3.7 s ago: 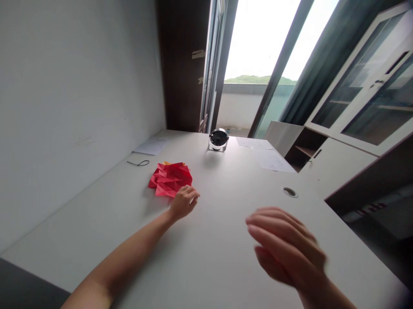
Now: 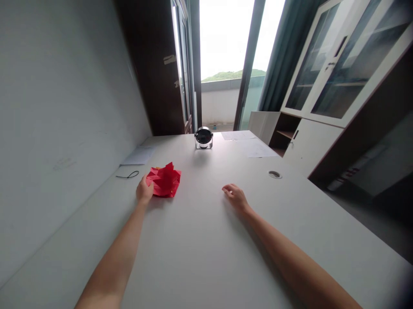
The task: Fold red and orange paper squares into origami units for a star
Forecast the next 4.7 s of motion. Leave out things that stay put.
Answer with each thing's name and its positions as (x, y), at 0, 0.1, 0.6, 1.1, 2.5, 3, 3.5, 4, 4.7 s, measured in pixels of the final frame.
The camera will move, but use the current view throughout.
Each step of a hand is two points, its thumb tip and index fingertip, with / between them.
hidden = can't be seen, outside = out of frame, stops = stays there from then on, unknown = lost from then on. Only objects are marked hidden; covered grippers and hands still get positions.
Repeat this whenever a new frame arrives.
left hand: (151, 182)/(147, 174) (152, 182)/(146, 174) (205, 198)/(202, 184) unknown
right hand: (225, 189)/(222, 191) (225, 189)/(222, 191) (211, 197)/(212, 183) (209, 199)/(211, 186) (210, 200)/(211, 188) (211, 200)/(211, 189) stops

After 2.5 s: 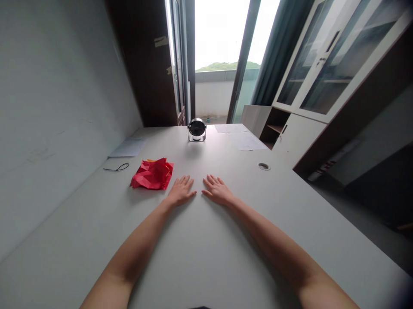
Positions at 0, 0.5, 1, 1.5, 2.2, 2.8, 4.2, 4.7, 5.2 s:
creased red paper square: (154, 173) (154, 173) (152, 173) (149, 171) (151, 171) (194, 181) (199, 185) (201, 187) (198, 184)
left hand: (196, 192)/(195, 180) (188, 182)/(188, 177) (164, 174)/(163, 175) (159, 177)/(158, 175) (167, 173)/(168, 174) (188, 188)/(190, 179) (185, 180)/(185, 179) (196, 191)/(198, 184) (195, 193)/(195, 182)
right hand: (203, 191)/(204, 179) (204, 191)/(204, 181) (206, 190)/(204, 181) (206, 191)/(204, 182) (206, 191)/(204, 182) (210, 180)/(205, 177) (213, 179)/(211, 179) (209, 183)/(208, 176) (207, 188)/(206, 179)

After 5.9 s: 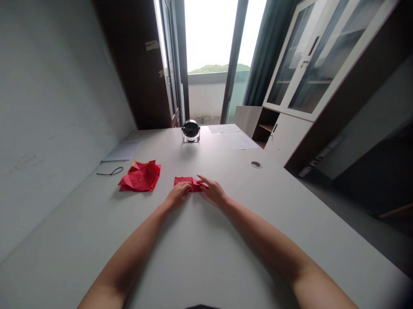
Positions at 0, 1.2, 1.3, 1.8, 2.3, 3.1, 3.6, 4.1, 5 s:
left hand: (188, 192)/(194, 189) (190, 194)/(192, 190) (190, 193)/(192, 190) (191, 195)/(194, 191) (187, 188)/(188, 177) (184, 179)/(184, 177) (190, 185)/(194, 183) (188, 185)/(191, 181) unknown
right hand: (202, 187)/(197, 178) (201, 190)/(200, 192) (201, 189)/(203, 193) (201, 186)/(199, 181) (202, 189)/(196, 187) (203, 184)/(199, 183) (204, 183)/(200, 180) (204, 181)/(202, 177) (211, 174)/(208, 176)

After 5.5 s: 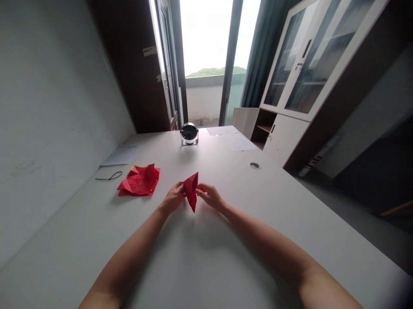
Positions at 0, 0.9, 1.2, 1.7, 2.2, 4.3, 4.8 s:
left hand: (185, 183)/(187, 184) (185, 184)/(187, 185) (186, 184)/(186, 184) (188, 185)/(187, 181) (193, 192)/(190, 179) (190, 185)/(195, 188) (188, 190)/(186, 178)

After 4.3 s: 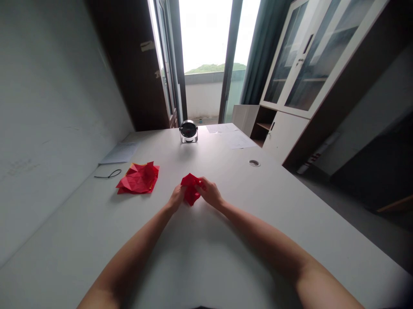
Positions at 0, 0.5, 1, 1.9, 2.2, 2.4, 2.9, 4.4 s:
creased red paper square: (190, 189) (189, 188) (199, 184) (197, 182) (198, 180) (199, 180) (200, 183) (194, 189)
left hand: (190, 183)/(194, 185) (188, 188)/(185, 176) (187, 182)/(188, 176) (185, 182)/(186, 183) (188, 183)/(189, 182) (189, 184)/(190, 184) (189, 184)/(192, 183) (185, 184)/(186, 182)
right hand: (197, 185)/(196, 183) (196, 190)/(193, 185) (200, 187)/(201, 188) (204, 177)/(201, 185) (201, 180)/(199, 178) stops

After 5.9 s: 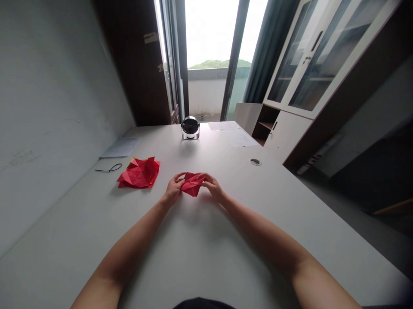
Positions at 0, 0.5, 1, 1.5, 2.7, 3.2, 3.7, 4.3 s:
creased red paper square: (192, 184) (190, 187) (193, 184) (195, 186) (192, 196) (192, 195) (199, 198) (195, 183)
left hand: (187, 179)/(186, 173) (186, 179)/(188, 178) (190, 182)/(188, 172) (188, 182)/(191, 177) (190, 182)/(192, 185) (188, 182)/(190, 185) (193, 189)/(195, 190) (187, 181)/(188, 181)
right hand: (202, 183)/(199, 180) (198, 187)/(195, 184) (196, 189)/(193, 184) (200, 182)/(199, 184) (198, 185)/(201, 190) (201, 185)/(202, 190) (204, 185)/(205, 189) (207, 182)/(203, 183)

